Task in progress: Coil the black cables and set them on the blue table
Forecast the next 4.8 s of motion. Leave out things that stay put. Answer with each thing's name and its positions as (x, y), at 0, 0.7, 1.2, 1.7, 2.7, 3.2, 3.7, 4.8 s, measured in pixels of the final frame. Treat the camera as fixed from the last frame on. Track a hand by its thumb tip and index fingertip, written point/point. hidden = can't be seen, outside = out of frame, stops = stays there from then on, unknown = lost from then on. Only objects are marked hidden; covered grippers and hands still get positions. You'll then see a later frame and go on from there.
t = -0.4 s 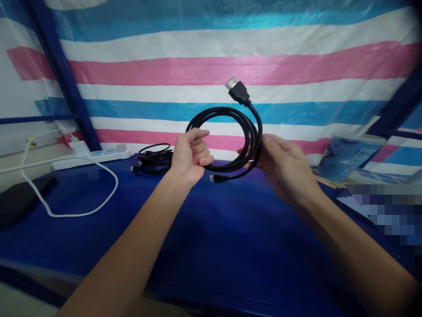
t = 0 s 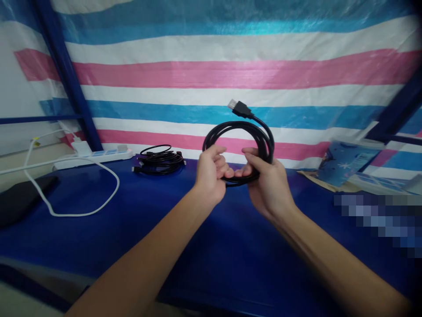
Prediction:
black HDMI cable: (239, 150) (256, 167) (275, 187) (254, 174) (163, 140) (178, 155) (177, 155) (182, 156)
left hand: (226, 148)/(213, 159) (244, 130)/(251, 133) (288, 180)/(277, 171) (230, 153)/(232, 150) (170, 143)/(168, 138) (183, 165)/(177, 163) (182, 166)/(179, 161) (193, 155)/(191, 153)
right hand: (243, 152)/(245, 148) (254, 157)/(249, 156) (274, 159)/(259, 148) (242, 159)/(242, 164) (221, 190)/(212, 183) (222, 189)/(215, 188) stops

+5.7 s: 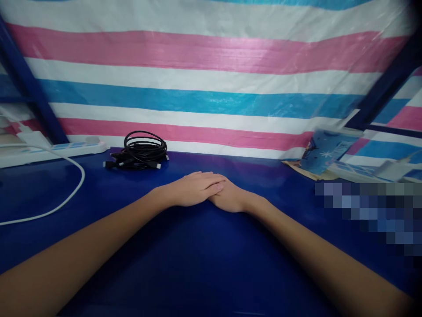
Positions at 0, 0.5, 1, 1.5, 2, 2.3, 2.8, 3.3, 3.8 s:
left hand: (224, 186)/(229, 181) (209, 182)/(206, 189) (205, 185)/(206, 187) (203, 186)/(202, 190) (205, 187)/(206, 187) (204, 188)/(205, 187) (205, 186)/(206, 187) stops
right hand: (204, 190)/(195, 196) (209, 183)/(222, 194) (211, 184)/(217, 194) stops

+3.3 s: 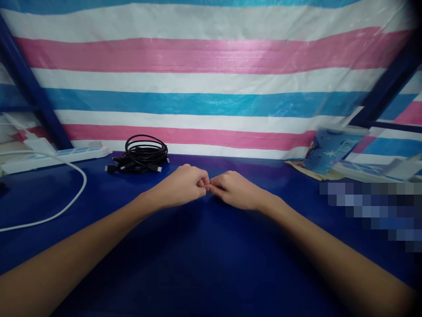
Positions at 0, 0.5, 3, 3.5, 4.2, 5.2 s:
black HDMI cable: (146, 151) (146, 151) hidden (228, 130) (204, 155) (224, 150)
right hand: (209, 188)/(217, 198) (209, 188)/(216, 198) (208, 187)/(222, 198) (236, 147)/(229, 149) (215, 169)/(213, 165) (253, 133)/(245, 133)

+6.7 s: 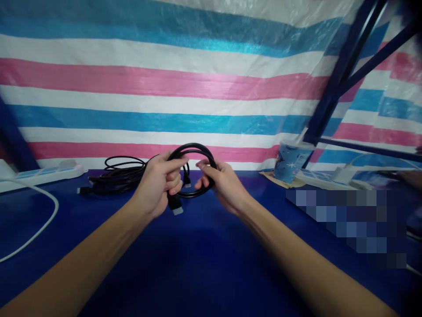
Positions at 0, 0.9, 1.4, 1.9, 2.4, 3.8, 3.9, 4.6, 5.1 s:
black HDMI cable: (193, 171) (190, 168) (205, 195) (202, 192) (190, 181) (197, 194) (199, 191) (165, 153) (189, 174)
left hand: (192, 162)/(183, 166) (180, 166)/(179, 164) (217, 192)/(213, 186) (199, 184)/(202, 177) (183, 159)/(163, 174) (199, 179)/(177, 185) (192, 172)/(170, 181) (150, 142)/(136, 165) (183, 164)/(162, 178)
right hand: (198, 166)/(194, 165) (177, 175)/(178, 167) (206, 191)/(197, 187) (206, 175)/(197, 169) (199, 164)/(194, 167) (203, 173)/(195, 161) (201, 170)/(196, 158) (197, 163)/(189, 154) (195, 170)/(198, 171)

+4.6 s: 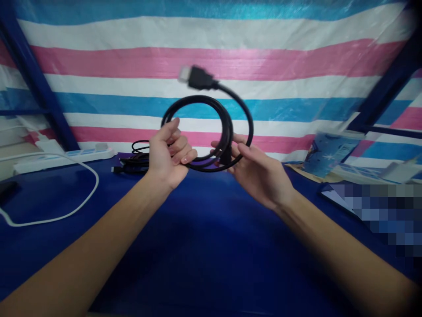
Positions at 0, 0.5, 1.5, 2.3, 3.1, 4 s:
black HDMI cable: (201, 132) (221, 157) (227, 184) (226, 166) (229, 161) (242, 161)
left hand: (184, 122)/(172, 144) (217, 145)/(197, 158) (218, 159)/(219, 163) (230, 146)/(210, 174) (230, 155)/(206, 172) (260, 187)/(226, 189)
right hand: (237, 143)/(225, 134) (226, 154)/(228, 155) (224, 161)/(226, 170) (232, 154)/(230, 157) (231, 148)/(231, 150) (234, 154)/(248, 156)

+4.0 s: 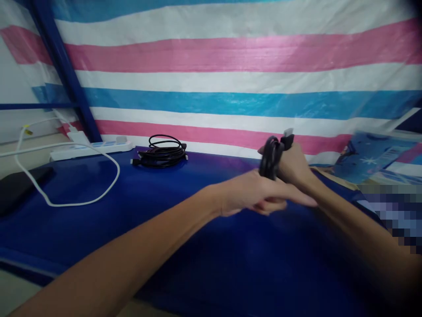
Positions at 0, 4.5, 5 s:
black HDMI cable: (272, 160) (239, 166) (239, 166)
left hand: (300, 190)/(256, 189) (172, 150)/(168, 150) (139, 109)/(138, 114)

